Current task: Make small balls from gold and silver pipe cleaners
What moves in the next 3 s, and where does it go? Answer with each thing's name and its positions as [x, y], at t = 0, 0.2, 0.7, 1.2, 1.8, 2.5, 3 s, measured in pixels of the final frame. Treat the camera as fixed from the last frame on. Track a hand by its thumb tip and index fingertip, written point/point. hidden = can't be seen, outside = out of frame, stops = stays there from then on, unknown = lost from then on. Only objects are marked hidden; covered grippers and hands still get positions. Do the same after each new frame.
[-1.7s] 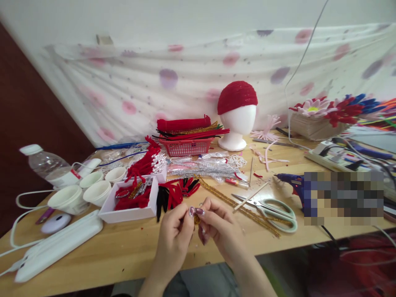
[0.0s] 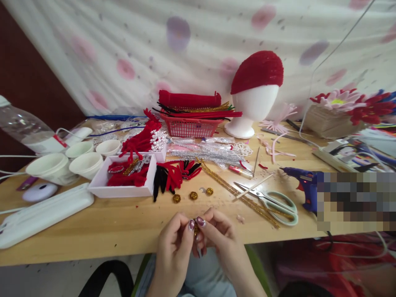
gold pipe cleaner ball: [196, 229] [197, 214] [193, 194] [202, 189] [205, 190] [209, 189] [206, 198]
gold pipe cleaner ball: [193, 196] [193, 196] [194, 196] [194, 197] [200, 192] [203, 190] [191, 182]
left hand: [195, 221]/[195, 240] [194, 205]/[194, 223] [186, 208]/[190, 197] [191, 202]/[192, 198] [197, 196]/[201, 190] [200, 193]/[206, 186] [199, 195]/[209, 188]
right hand: [198, 218]/[200, 230] [198, 203]/[201, 212] [191, 188]/[198, 197] [203, 185]/[209, 194] [207, 188]/[208, 193] [210, 187]/[212, 193] [205, 193]/[206, 199]

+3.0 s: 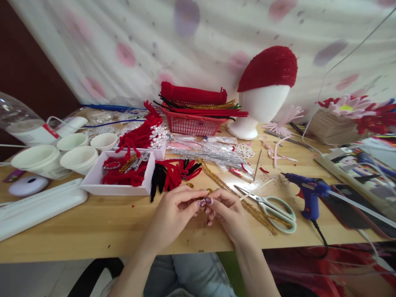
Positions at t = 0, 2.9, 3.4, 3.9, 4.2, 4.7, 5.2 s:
gold pipe cleaner ball: [206, 204] [222, 220] [220, 220] [218, 217] [207, 204] [201, 204] [210, 214]
blue hot glue gun: [311, 187] hidden hidden [284, 249] [274, 233] [273, 231] [269, 242]
left hand: [199, 199]/[209, 193] [222, 217]/[222, 208] [222, 216]/[221, 207] [215, 213]/[220, 206] [206, 202]/[207, 193] [201, 203]/[201, 194] [209, 213]/[212, 204]

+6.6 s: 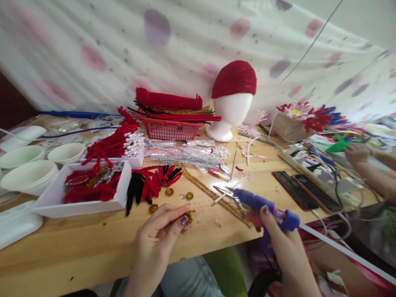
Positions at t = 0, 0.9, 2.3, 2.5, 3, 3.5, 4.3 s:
gold pipe cleaner ball: [188, 218] [200, 222] [202, 232] [202, 232] [203, 231] stops
blue hot glue gun: [267, 209] [279, 183] stops
left hand: [188, 216]/[189, 208] [201, 220]/[196, 209] [203, 228]/[197, 211] [207, 229]/[200, 220] [207, 226]/[196, 216] [213, 225]/[199, 222] [213, 228]/[194, 221]
right hand: [260, 203]/[252, 219] [206, 231]/[204, 224] [214, 217]/[208, 220] [215, 216]/[209, 221] [221, 221]/[213, 226] [222, 228]/[216, 231] [219, 230]/[209, 240]

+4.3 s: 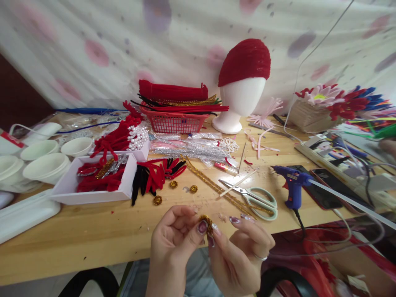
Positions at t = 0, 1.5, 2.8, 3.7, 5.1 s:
gold pipe cleaner ball: [205, 224] [204, 227] [205, 241] [206, 235] [206, 235]
left hand: [211, 222]/[193, 215] [210, 230]/[200, 222] [208, 243]/[204, 237] [214, 237]/[202, 229] [216, 242]/[203, 238]
right hand: [220, 225]/[209, 234] [216, 231]/[211, 232] [222, 232]/[214, 241] [223, 244]/[214, 234] [215, 236]/[211, 240]

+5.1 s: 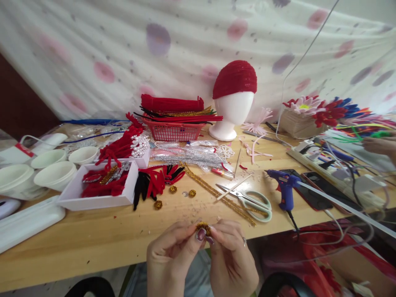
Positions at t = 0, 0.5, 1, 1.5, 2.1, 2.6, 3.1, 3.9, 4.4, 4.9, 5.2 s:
gold pipe cleaner ball: [203, 230] [203, 230] [205, 238] [204, 238] [202, 235] [199, 233] [200, 236] [196, 232] [188, 225] [177, 223] [174, 225]
left hand: [210, 233]/[200, 232] [189, 231]/[200, 231] [185, 242]/[202, 240] [184, 242]/[199, 240] [196, 236]/[198, 233] [197, 232]/[191, 226] [203, 231]/[193, 227] [189, 227]/[186, 225] [183, 221]/[180, 219] [173, 220]/[170, 218] [171, 222]/[167, 219]
right hand: [212, 233]/[207, 235] [221, 236]/[210, 229] [210, 233]/[209, 230] [209, 229]/[200, 224] [207, 226]/[204, 231] [198, 259]/[216, 213] [200, 246]/[234, 215] [235, 227]/[245, 222] [224, 218]/[226, 223] [218, 212]/[211, 206] [214, 214]/[205, 217]

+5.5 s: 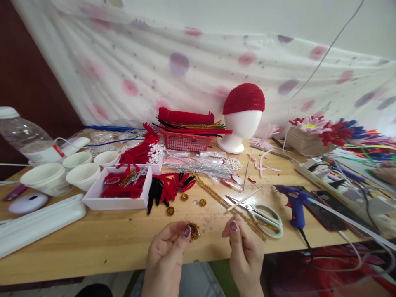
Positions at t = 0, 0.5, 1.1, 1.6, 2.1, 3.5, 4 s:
gold pipe cleaner ball: [193, 232] [193, 229] [188, 224] [189, 218] [202, 225] [207, 240] [208, 242]
left hand: [191, 228]/[185, 224] [192, 227]/[185, 223] [188, 222]/[181, 219] [187, 213]/[181, 212] [203, 222]/[194, 221] [213, 244]/[204, 231] [208, 251]/[210, 235]
right hand: [232, 223]/[224, 240] [217, 221]/[220, 214] [213, 220]/[216, 213] [228, 217]/[224, 207] [208, 227]/[210, 224] [217, 239]/[214, 248] [217, 241]/[215, 248]

